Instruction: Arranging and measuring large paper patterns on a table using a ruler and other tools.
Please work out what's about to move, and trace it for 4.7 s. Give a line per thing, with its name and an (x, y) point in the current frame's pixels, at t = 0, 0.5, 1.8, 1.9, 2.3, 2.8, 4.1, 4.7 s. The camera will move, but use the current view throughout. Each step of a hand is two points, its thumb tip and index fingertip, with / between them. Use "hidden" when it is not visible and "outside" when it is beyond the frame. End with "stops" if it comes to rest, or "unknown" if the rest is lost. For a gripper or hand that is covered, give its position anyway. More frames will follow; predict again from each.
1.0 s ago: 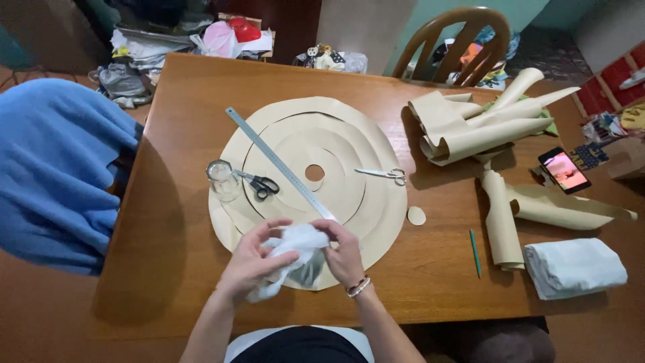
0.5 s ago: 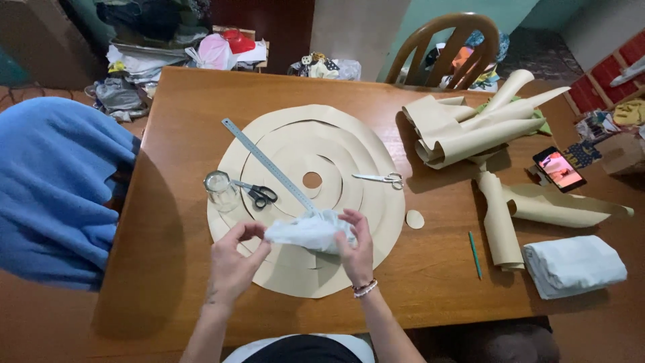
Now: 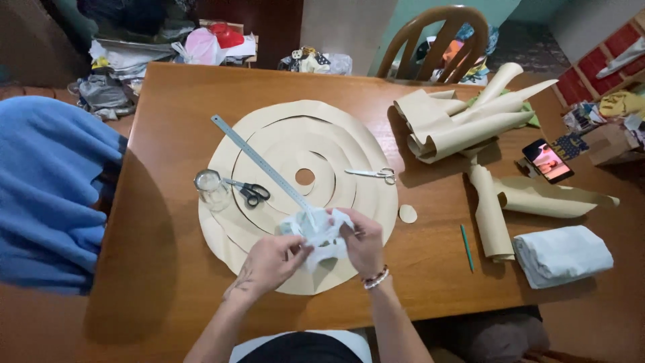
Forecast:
white plastic bag with green fabric: (317, 238) (315, 241) (323, 267) (322, 265) (326, 265) (334, 264) (332, 262) (328, 283)
coiled gray measuring tape: hidden hidden hidden hidden (319, 252) (437, 207) (375, 209) (375, 209)
left hand: (307, 249)/(307, 250) (306, 261)/(321, 245) (322, 321)/(325, 244) (320, 322)/(323, 245) (319, 321)/(322, 245) (325, 322)/(324, 246) (333, 289)/(311, 222) (322, 297)/(315, 256)
right hand: (331, 217)/(327, 209) (311, 246)/(307, 249) (316, 243)/(317, 254) (317, 243)/(318, 252) (325, 245)/(323, 248) (458, 205)/(433, 200) (378, 253)/(376, 233) (346, 270)/(339, 259)

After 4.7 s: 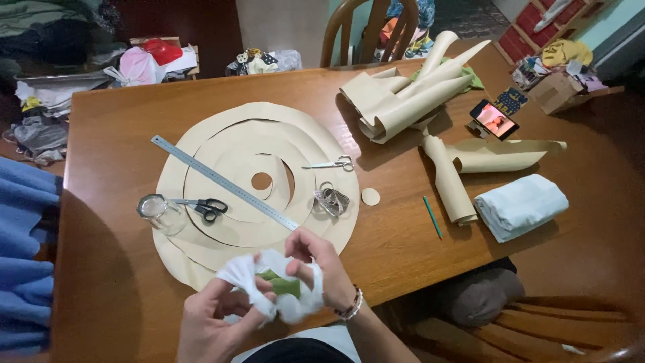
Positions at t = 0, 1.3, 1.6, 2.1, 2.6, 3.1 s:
white plastic bag with green fabric: (276, 285) (290, 282) (226, 262) (263, 285) (271, 300) (301, 252)
left hand: (273, 301)/(261, 260) (287, 297)/(287, 294) (201, 237)/(204, 230) (261, 264)/(268, 262) (279, 289)/(278, 299) (293, 268)/(286, 235)
right hand: (287, 269)/(288, 257) (349, 194)/(331, 172) (321, 227)/(313, 213) (269, 242)/(262, 235) (277, 273)/(262, 268) (311, 253)/(317, 247)

